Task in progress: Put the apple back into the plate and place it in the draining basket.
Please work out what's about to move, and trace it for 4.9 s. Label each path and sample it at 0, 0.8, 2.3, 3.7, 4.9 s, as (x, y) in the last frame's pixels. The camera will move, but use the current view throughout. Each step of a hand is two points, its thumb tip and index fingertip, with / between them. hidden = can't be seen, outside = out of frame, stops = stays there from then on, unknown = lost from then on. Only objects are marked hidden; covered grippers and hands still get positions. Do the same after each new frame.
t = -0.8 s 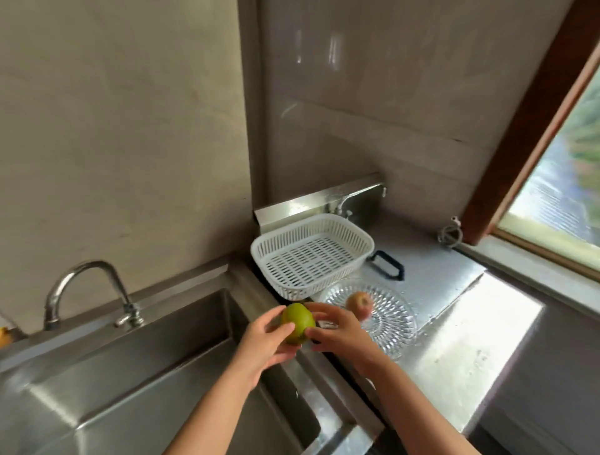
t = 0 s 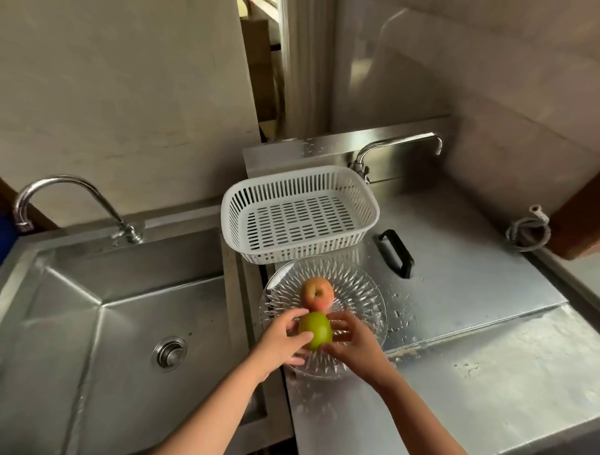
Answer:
green apple: (315, 330) (302, 327) (277, 312) (280, 212) (278, 217)
clear patterned glass plate: (323, 316) (323, 316) (312, 314) (305, 203) (300, 209)
red apple: (317, 294) (317, 294) (299, 281) (293, 183) (291, 191)
left hand: (312, 335)/(311, 310) (257, 313)/(249, 299) (244, 331)/(249, 317) (255, 216)/(257, 209) (254, 217)/(255, 213)
right hand: (320, 349)/(325, 321) (382, 311)/(389, 294) (377, 316)/(370, 288) (352, 206)/(350, 191) (349, 204)/(347, 191)

